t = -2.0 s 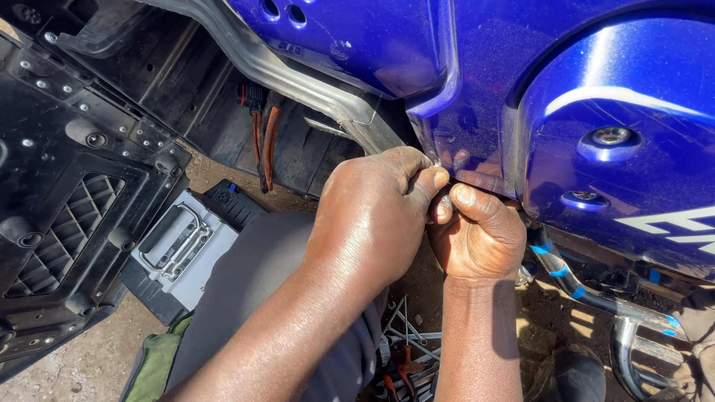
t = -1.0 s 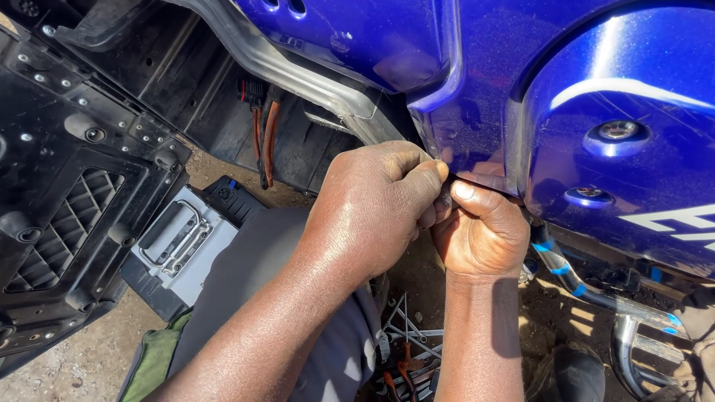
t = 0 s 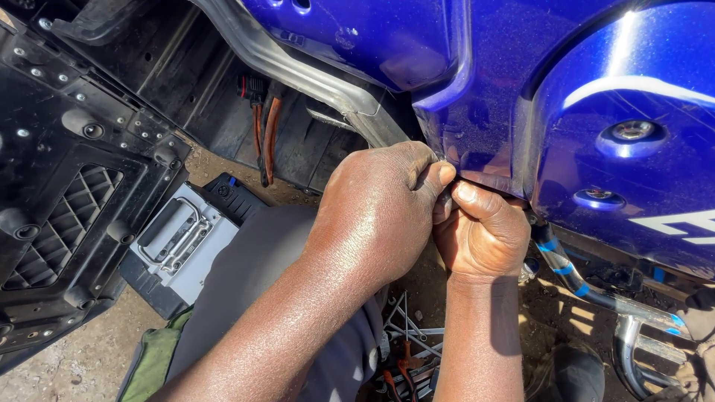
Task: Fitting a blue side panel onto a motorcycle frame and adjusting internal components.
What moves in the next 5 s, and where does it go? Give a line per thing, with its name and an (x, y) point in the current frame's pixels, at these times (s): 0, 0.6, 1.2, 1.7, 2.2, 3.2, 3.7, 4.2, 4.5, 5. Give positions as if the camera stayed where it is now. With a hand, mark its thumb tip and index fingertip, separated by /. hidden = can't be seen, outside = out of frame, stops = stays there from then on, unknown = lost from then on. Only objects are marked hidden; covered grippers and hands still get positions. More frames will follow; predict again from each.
left hand: (446, 171)/(425, 200) (444, 170)/(414, 202) (442, 177)/(411, 193) (439, 170)/(403, 212) (441, 174)/(413, 201) (442, 172)/(414, 191) (441, 172)/(414, 210) (441, 172)/(422, 192) stops
right hand: (461, 191)/(484, 133) (460, 192)/(472, 148) (462, 191)/(487, 130) (460, 188)/(475, 137) (463, 187)/(479, 131) (467, 190)/(486, 122) (466, 188)/(490, 126) stops

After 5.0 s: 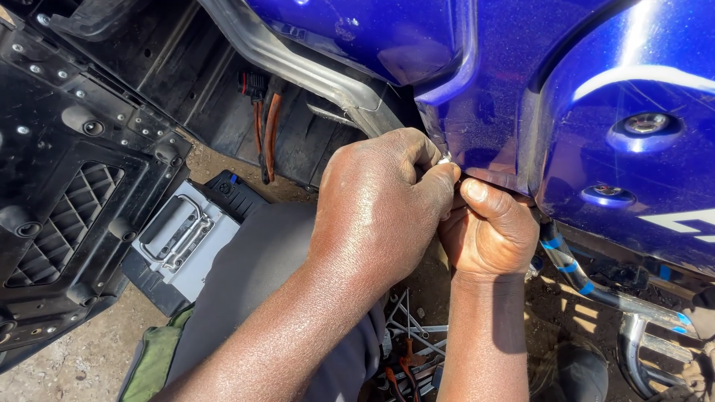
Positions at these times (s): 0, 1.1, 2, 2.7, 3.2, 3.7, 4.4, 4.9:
left hand: (448, 169)/(428, 191) (449, 173)/(414, 205) (445, 169)/(412, 195) (447, 171)/(416, 190) (447, 173)/(414, 192) (443, 169)/(417, 187) (446, 168)/(416, 199) (452, 165)/(446, 205)
right hand: (470, 186)/(496, 123) (469, 185)/(493, 125) (466, 186)/(482, 132) (469, 187)/(487, 126) (468, 186)/(486, 130) (469, 184)/(484, 135) (468, 186)/(473, 132) (464, 188)/(446, 182)

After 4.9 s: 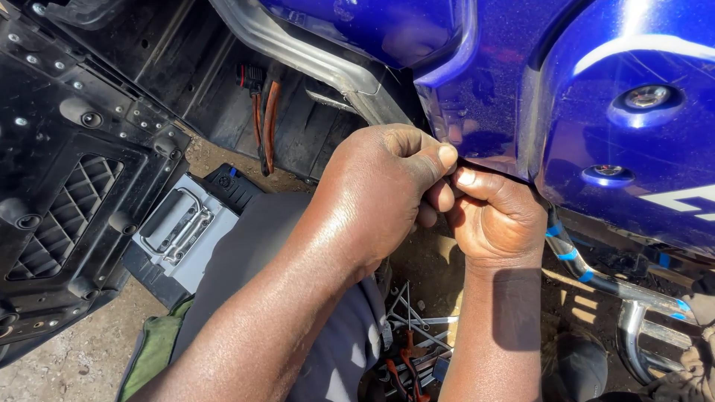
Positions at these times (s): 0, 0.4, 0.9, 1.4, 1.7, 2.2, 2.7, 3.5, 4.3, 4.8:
left hand: (453, 151)/(448, 190) (447, 156)/(425, 181) (446, 153)/(416, 187) (442, 152)/(458, 178) (445, 154)/(453, 181) (446, 157)/(411, 183) (447, 161)/(431, 194) (443, 155)/(434, 190) (435, 158)/(436, 198) (438, 156)/(434, 201)
right hand: (465, 175)/(447, 170) (464, 178)/(463, 135) (461, 177)/(458, 149) (468, 178)/(446, 175) (460, 175)/(440, 176) (461, 174)/(470, 121) (455, 177)/(463, 142) (462, 178)/(452, 175) (461, 178)/(449, 178) (460, 178)/(448, 189)

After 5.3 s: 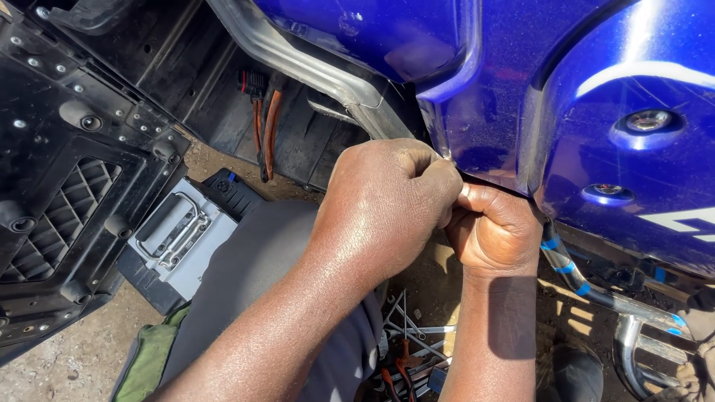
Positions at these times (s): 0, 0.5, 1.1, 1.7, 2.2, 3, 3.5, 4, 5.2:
left hand: (438, 174)/(427, 215) (446, 165)/(427, 204) (444, 176)/(459, 198) (445, 170)/(415, 212) (433, 170)/(407, 193) (442, 172)/(410, 211) (447, 170)/(411, 207) (447, 167)/(408, 202) (447, 166)/(421, 197)
right hand: (459, 193)/(456, 178) (455, 194)/(462, 151) (459, 188)/(441, 211) (453, 194)/(449, 167) (453, 189)/(457, 148) (453, 195)/(464, 142) (454, 193)/(459, 145) (454, 189)/(464, 143) (462, 189)/(475, 133)

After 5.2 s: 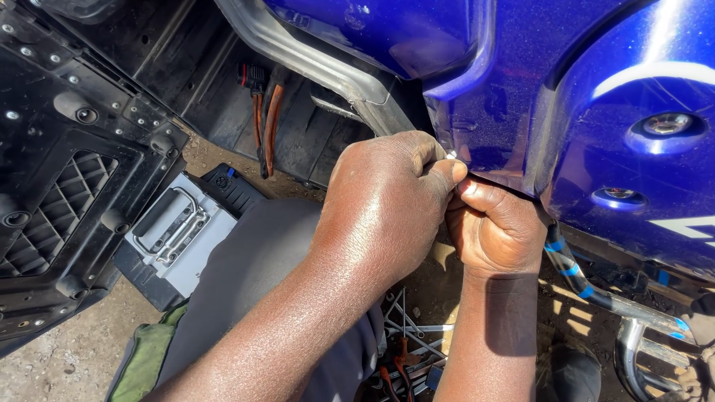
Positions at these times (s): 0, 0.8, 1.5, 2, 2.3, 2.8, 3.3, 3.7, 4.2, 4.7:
left hand: (453, 167)/(426, 199) (454, 163)/(432, 203) (451, 166)/(431, 197) (453, 167)/(428, 196) (452, 165)/(430, 196) (446, 165)/(429, 200) (442, 160)/(430, 204) (447, 158)/(464, 192) (448, 173)/(425, 200) (456, 163)/(429, 207)
right hand: (467, 190)/(481, 133) (468, 182)/(477, 142) (468, 187)/(482, 133) (469, 189)/(480, 132) (468, 189)/(480, 136) (470, 187)/(482, 136) (467, 191)/(469, 142) (465, 189)/(453, 188) (464, 191)/(464, 159) (468, 192)/(476, 139)

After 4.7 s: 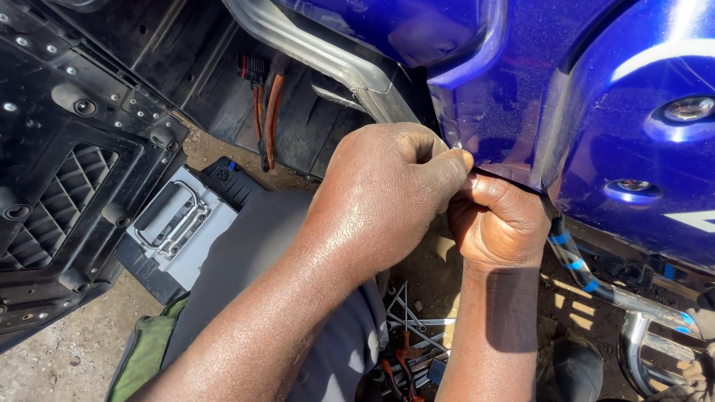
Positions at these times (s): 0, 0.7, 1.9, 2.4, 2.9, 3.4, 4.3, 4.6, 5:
left hand: (462, 155)/(434, 200) (451, 161)/(416, 201) (454, 158)/(419, 183) (454, 153)/(426, 187) (454, 154)/(432, 178) (456, 154)/(431, 177) (452, 156)/(428, 189) (452, 156)/(428, 191) (449, 156)/(429, 181)

